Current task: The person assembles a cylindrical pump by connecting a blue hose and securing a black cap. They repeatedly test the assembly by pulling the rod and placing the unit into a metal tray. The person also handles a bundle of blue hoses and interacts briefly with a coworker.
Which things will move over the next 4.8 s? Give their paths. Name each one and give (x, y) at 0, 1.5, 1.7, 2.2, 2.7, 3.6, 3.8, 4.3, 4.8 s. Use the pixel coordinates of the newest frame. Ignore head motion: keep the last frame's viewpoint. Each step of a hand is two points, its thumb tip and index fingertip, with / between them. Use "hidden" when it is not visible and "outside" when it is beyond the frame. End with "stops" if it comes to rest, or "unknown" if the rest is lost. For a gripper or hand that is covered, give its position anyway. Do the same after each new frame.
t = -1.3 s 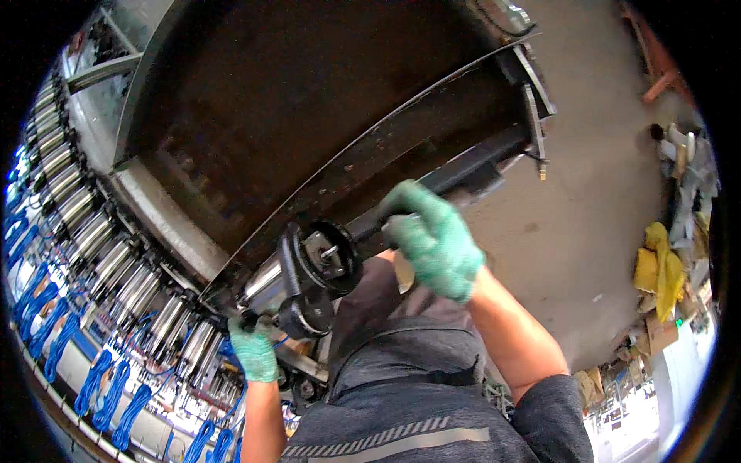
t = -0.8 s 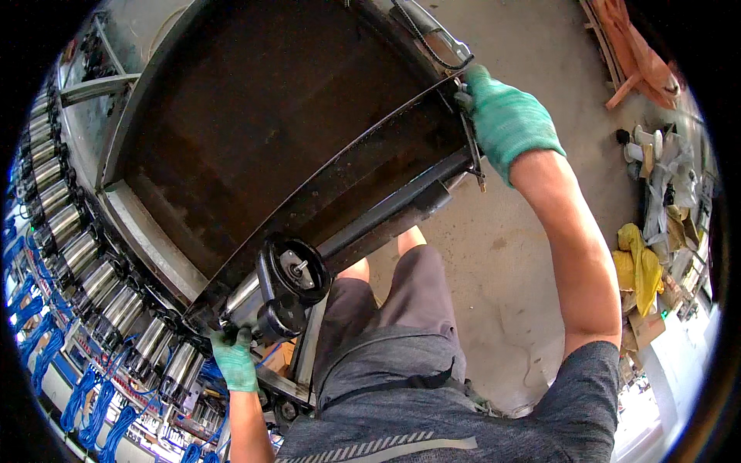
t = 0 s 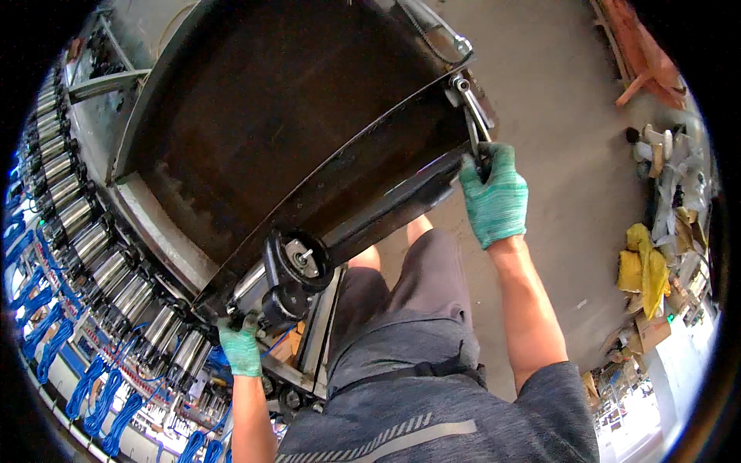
brass-tipped metal tube with T-handle: (472, 141) (327, 255) (325, 255) (322, 258) (325, 252) (320, 258) (324, 254) (315, 260) (316, 259)
right hand: (468, 163)/(483, 151) (352, 248)/(355, 235) (345, 243)/(357, 232) (354, 249)/(361, 237) (350, 249)/(343, 228) (350, 246)/(332, 228) (328, 232)/(330, 229) (339, 266)/(323, 231) (345, 251)/(343, 238)

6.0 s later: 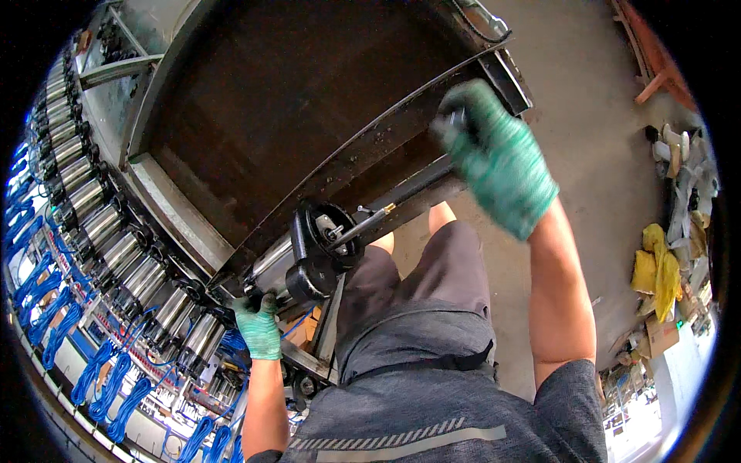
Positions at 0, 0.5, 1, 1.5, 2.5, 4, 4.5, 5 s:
steel cylindrical pump with black end caps: (294, 255) (296, 261) (296, 261) (291, 260) (312, 241) (316, 234) stops
metal air inflator with yellow hose: (463, 125) (401, 216) (397, 217) (433, 190) (435, 123) (512, 120) stops
metal tube with T-handle: hidden hidden hidden hidden (221, 280) (261, 276) (264, 274) (258, 283)
left hand: (271, 296)/(256, 297) (272, 299)/(254, 297) (271, 300)/(254, 296) (270, 298)/(253, 297) (248, 291)/(246, 285) (240, 280)/(255, 270) (268, 287)/(259, 267) (250, 296)/(258, 278)
right hand: (443, 130)/(448, 109) (401, 198)/(389, 204) (393, 201)/(388, 204) (435, 188)/(426, 169) (375, 151)/(384, 130) (289, 220)/(300, 207) stops

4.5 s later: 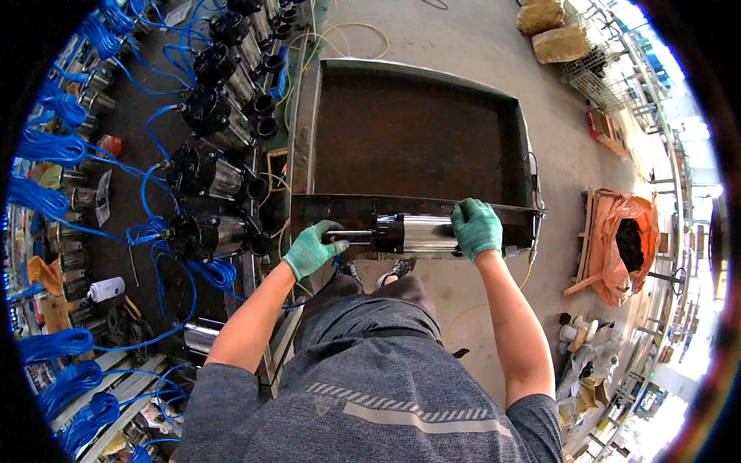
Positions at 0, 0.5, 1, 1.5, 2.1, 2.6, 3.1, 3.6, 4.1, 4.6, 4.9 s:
steel cylindrical pump with black end caps: (426, 234) (424, 235) (418, 234) (417, 234) (418, 235) (416, 233) (417, 235) (414, 232) (388, 232) (432, 233) (432, 233)
metal air inflator with yellow hose: (537, 231) (537, 231) (537, 231) (537, 231) (537, 231) (537, 231) (537, 231) (537, 231) (534, 235) (517, 227) (422, 260)
metal tube with T-handle: (350, 233) (355, 232) (342, 233) (344, 232) (346, 234) (347, 233) (344, 234) (331, 231) (313, 235) (348, 231) (348, 231)
left hand: (344, 244)/(343, 225) (340, 235)/(346, 231) (331, 242)/(321, 232) (332, 236)/(331, 222) (337, 236)/(337, 232) (332, 243)/(338, 227) (335, 232)/(332, 246) (321, 235)/(322, 216) (305, 241)/(308, 218) (371, 236)/(355, 209) (406, 222)/(415, 219)
right hand: (457, 208)/(463, 209) (458, 209)/(462, 210) (453, 208)/(458, 212) (452, 210)/(458, 213) (453, 208)/(459, 212) (450, 208)/(456, 210) (452, 207)/(457, 210) (448, 208)/(452, 208) (529, 244)/(537, 242) (497, 253)/(495, 248) (414, 298)/(407, 275)

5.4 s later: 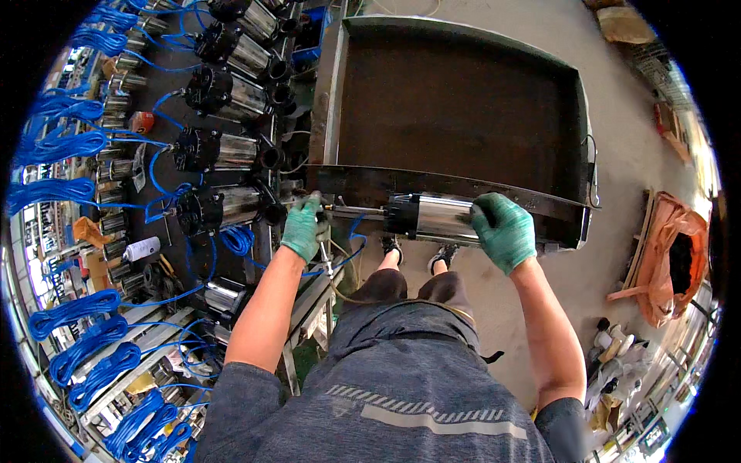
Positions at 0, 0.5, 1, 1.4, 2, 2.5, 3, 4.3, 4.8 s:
steel cylindrical pump with black end caps: (446, 219) (446, 215) (445, 212) (445, 215) (499, 229) (455, 216) (474, 217) (471, 216) (511, 248)
metal air inflator with yellow hose: (322, 241) (320, 234) (320, 237) (320, 235) (510, 260) (579, 274) (527, 259) (571, 236) (587, 229)
brass-tipped metal tube with T-handle: (516, 232) (516, 232) (516, 232) (516, 232) (516, 232) (516, 232) (516, 232) (524, 232) (566, 254)
left hand: (316, 194)/(320, 203) (327, 194)/(331, 203) (330, 196)/(330, 203) (321, 191)/(325, 198) (504, 244)/(491, 195) (472, 252)/(483, 191) (483, 192)/(483, 200) (491, 238)/(480, 224) (532, 222)/(486, 209)
right hand: (477, 210)/(480, 205) (483, 208)/(484, 204) (484, 209)/(484, 204) (480, 212)/(482, 205) (503, 287)/(514, 254) (574, 275)/(588, 241) (527, 232)/(518, 229) (576, 216)/(575, 215) (588, 203)/(590, 200)

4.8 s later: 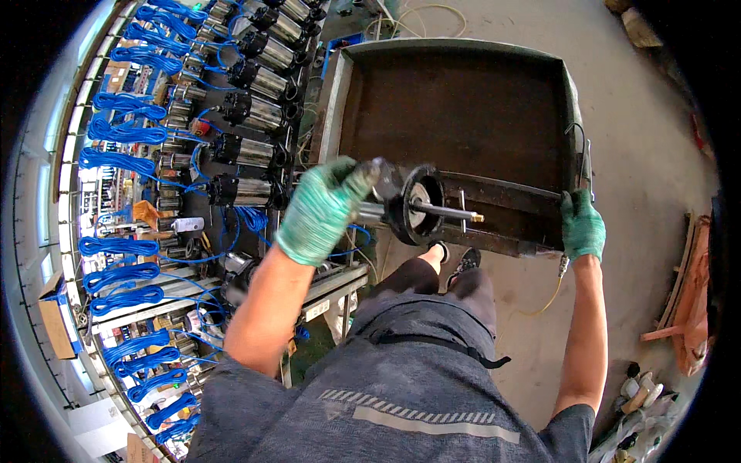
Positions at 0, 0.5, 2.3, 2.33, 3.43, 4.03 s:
steel cylindrical pump with black end caps: (382, 206) (429, 69) (446, 138) stops
brass-tipped metal tube with T-handle: (447, 212) (489, 86) (479, 162) (479, 162) (480, 158) (475, 157)
left hand: (381, 174)/(369, 177) (427, 49)/(416, 63) (440, 148)/(435, 146) (441, 148)/(436, 147) (442, 144)/(436, 146) (435, 144)/(430, 145)
right hand: (568, 197)/(575, 195) (536, 154)/(543, 166) (532, 162)/(538, 167) stops

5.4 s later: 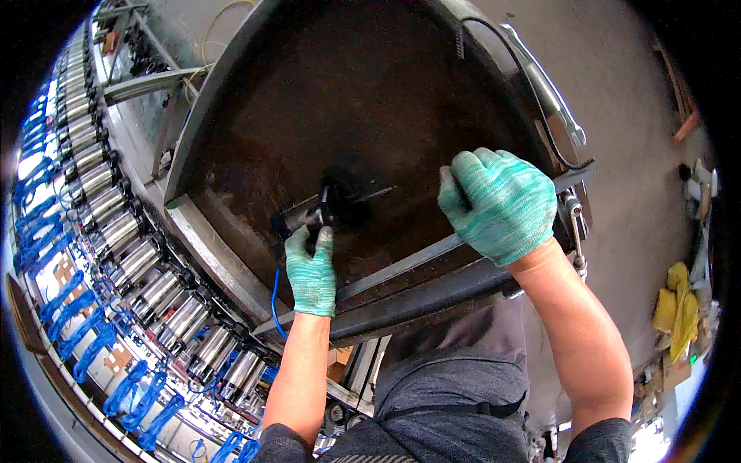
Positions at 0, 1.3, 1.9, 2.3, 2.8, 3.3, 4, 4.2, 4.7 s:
brass-tipped metal tube with T-handle: (375, 193) (384, 179) stops
left hand: (326, 232)/(314, 225) (265, 274)/(270, 273) stops
right hand: (451, 171)/(470, 181) (470, 140)/(491, 139) stops

